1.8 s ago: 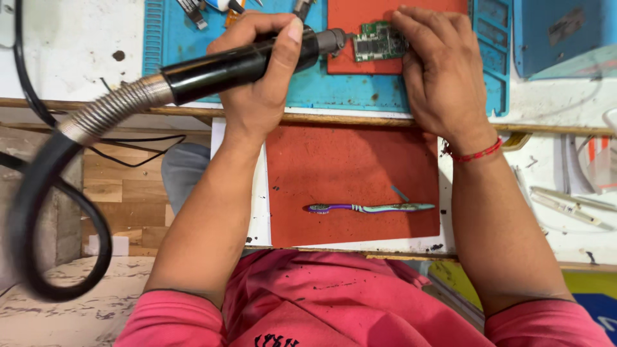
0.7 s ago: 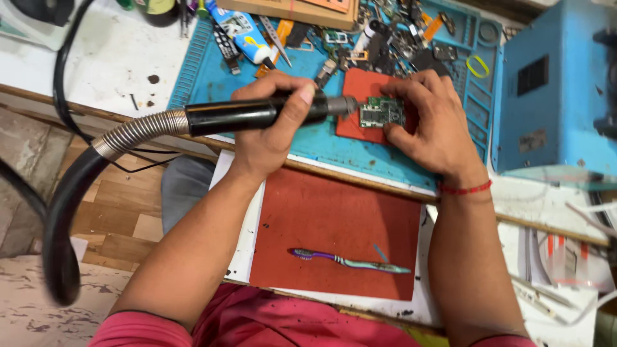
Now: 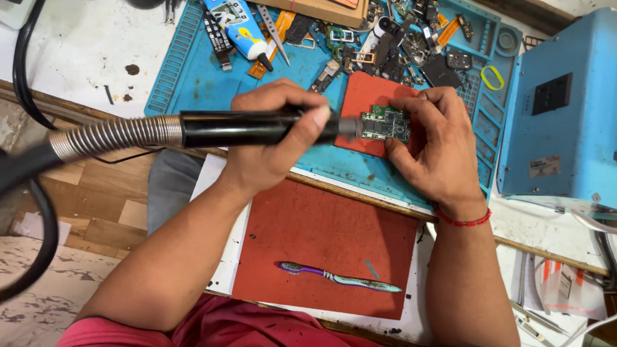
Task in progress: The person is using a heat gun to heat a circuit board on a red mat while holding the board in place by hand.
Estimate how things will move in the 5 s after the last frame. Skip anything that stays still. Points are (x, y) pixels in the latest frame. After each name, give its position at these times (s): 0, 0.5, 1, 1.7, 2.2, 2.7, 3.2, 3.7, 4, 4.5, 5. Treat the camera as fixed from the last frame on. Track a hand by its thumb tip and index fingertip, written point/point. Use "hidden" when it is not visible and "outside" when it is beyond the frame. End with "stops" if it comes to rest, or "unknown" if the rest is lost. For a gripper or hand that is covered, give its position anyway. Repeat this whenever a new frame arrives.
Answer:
black heat gun with hose: (253, 128) (263, 134) (257, 135) (247, 126) (252, 132) (250, 135) (245, 132) (243, 133) (247, 134) (243, 136) (250, 134)
small green circuit board: (384, 124) (383, 125) (382, 123) (379, 115) (377, 118) (375, 118) (377, 120) (373, 122) (371, 122) (369, 126) (362, 127)
left hand: (323, 118)/(321, 109) (336, 126)/(331, 115) (328, 127)/(326, 117) (317, 114)/(317, 110) (322, 124)/(320, 112) (318, 121)/(315, 111) (315, 117)/(313, 107) (315, 116)/(313, 106) (316, 121)/(314, 111) stops
right hand: (391, 143)/(398, 104) (390, 144)/(393, 104) (389, 142)/(393, 103) (387, 136)/(395, 97) (390, 138)/(398, 94) (389, 140)/(396, 94) (390, 140)/(397, 96) (387, 141)/(395, 96) (386, 142)/(391, 99) (384, 145)/(387, 107) (379, 146)/(389, 112)

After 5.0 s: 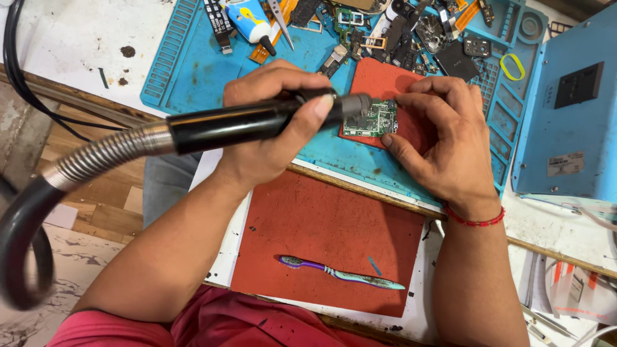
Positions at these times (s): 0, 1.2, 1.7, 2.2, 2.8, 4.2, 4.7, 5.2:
black heat gun with hose: (251, 123) (246, 126) (241, 122) (250, 120) (242, 112) (252, 128) (248, 131) (250, 136)
small green circuit board: (372, 119) (379, 107) (381, 116) (388, 116) (386, 118) (383, 114) (380, 113) (378, 115)
left hand: (327, 110)/(324, 98) (322, 108)/(317, 97) (317, 108)/(315, 99) (324, 108)/(325, 96) (320, 97)/(319, 89) (326, 117)/(325, 107) (323, 126)/(324, 109) (322, 133)/(324, 114)
right hand: (389, 140)/(402, 103) (388, 135)/(408, 103) (373, 153)/(412, 131) (384, 145)/(403, 99) (399, 146)/(401, 94) (381, 145)/(409, 92) (406, 129)/(407, 87) (403, 134)/(408, 84)

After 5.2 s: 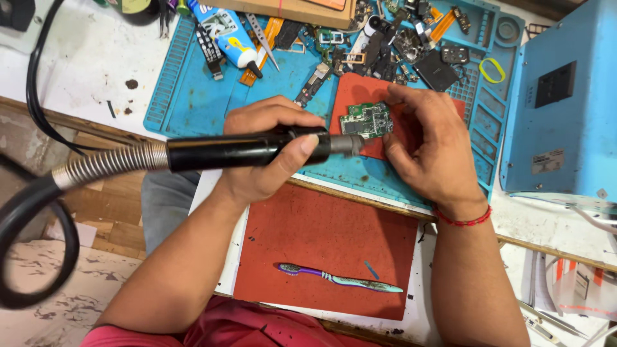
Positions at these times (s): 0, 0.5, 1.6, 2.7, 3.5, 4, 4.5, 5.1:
black heat gun with hose: (245, 150) (253, 142) (249, 127) (247, 123) (248, 126) (250, 122) (259, 130) (250, 127)
left hand: (310, 144)/(312, 125) (311, 126)/(310, 111) (310, 112)/(315, 103) (308, 104)/(313, 93) (308, 107)/(312, 98) (312, 110)/(318, 104) (318, 129)/(325, 119) (310, 119)/(320, 113)
right hand: (393, 138)/(393, 91) (387, 145)/(388, 98) (397, 148)/(402, 109) (395, 146)/(401, 113) (398, 145)/(405, 111) (395, 150)/(395, 109) (398, 142)/(406, 104) (380, 152)/(393, 111)

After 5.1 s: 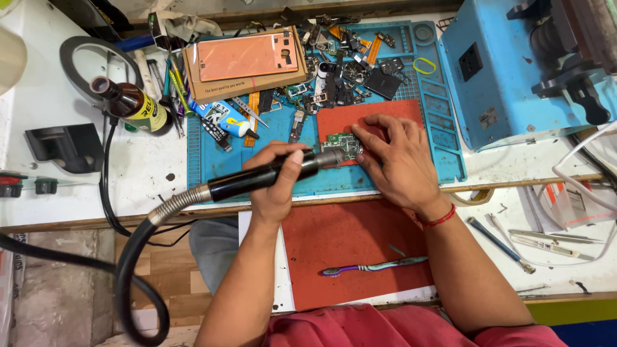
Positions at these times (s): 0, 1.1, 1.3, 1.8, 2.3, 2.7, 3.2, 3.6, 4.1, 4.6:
black heat gun with hose: (261, 176) (261, 175) (262, 179) (262, 179) (251, 180) (260, 181) (261, 185) (259, 180) (252, 180) (246, 180)
left hand: (298, 155)/(303, 149) (297, 150)/(301, 145) (301, 161)/(305, 156) (305, 162)/(304, 154) (286, 153)/(292, 147) (301, 156)/(300, 149) (303, 163)/(303, 156) (299, 149)/(294, 142) stops
right hand: (358, 158)/(353, 127) (365, 153)/(357, 124) (365, 156)/(357, 128) (364, 154)/(351, 127) (359, 156)/(350, 127) (357, 155)/(345, 125) (367, 147)/(349, 125) (367, 151)/(348, 125) (363, 154)/(344, 124) (362, 154)/(349, 129)

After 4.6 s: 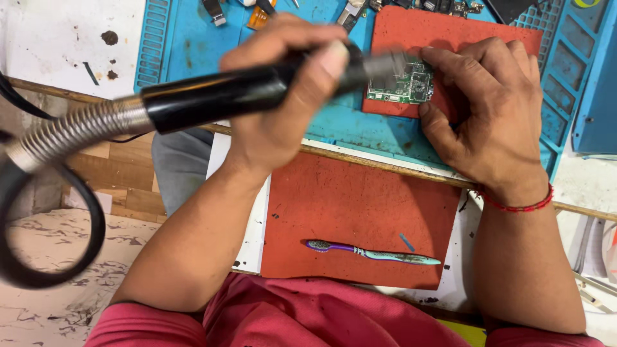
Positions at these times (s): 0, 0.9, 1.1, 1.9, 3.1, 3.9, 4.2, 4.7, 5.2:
black heat gun with hose: (246, 92) (269, 98) (270, 97) (265, 96) (270, 115) (262, 108) (265, 115) (261, 126) (266, 106)
small green circuit board: (402, 80) (401, 86) (404, 84) (409, 83) (403, 83) (413, 87) (417, 83) (409, 90) (412, 73)
left hand: (339, 65)/(340, 51) (335, 60)/(336, 49) (343, 69)/(342, 63) (332, 65)/(334, 55) (341, 97)/(345, 86) (333, 85)/(335, 78) (337, 102)/(342, 86) (334, 105)/(336, 95) (340, 90)/(342, 79)
right hand: (430, 110)/(430, 63) (431, 112)/(434, 57) (429, 108)/(435, 54) (427, 111)/(437, 56) (426, 119)/(427, 62) (406, 128)/(442, 70) (409, 125)/(439, 53) (410, 125)/(437, 66) (411, 116)/(439, 56)

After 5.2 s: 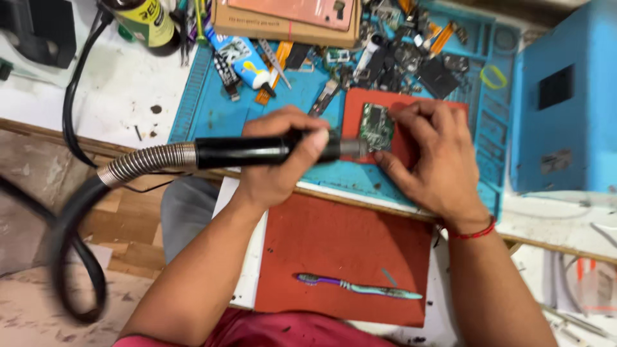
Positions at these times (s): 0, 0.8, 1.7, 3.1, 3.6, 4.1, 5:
black heat gun with hose: (262, 150) (259, 150) (246, 146) (253, 155) (277, 135) (271, 134) (282, 139)
small green circuit board: (376, 127) (371, 134) (379, 139) (391, 135) (390, 136) (383, 144) (379, 141)
left hand: (320, 138)/(321, 131) (316, 135)/(318, 128) (296, 120)/(301, 115) (308, 144)/(315, 136) (333, 114)/(337, 110) (324, 107)/(326, 109) (340, 137)/(341, 132)
right hand: (379, 159)/(394, 115) (382, 163)/(386, 118) (388, 160)/(389, 115) (412, 157)/(419, 121) (409, 165)/(420, 126) (405, 166)/(409, 126) (401, 166)/(405, 126)

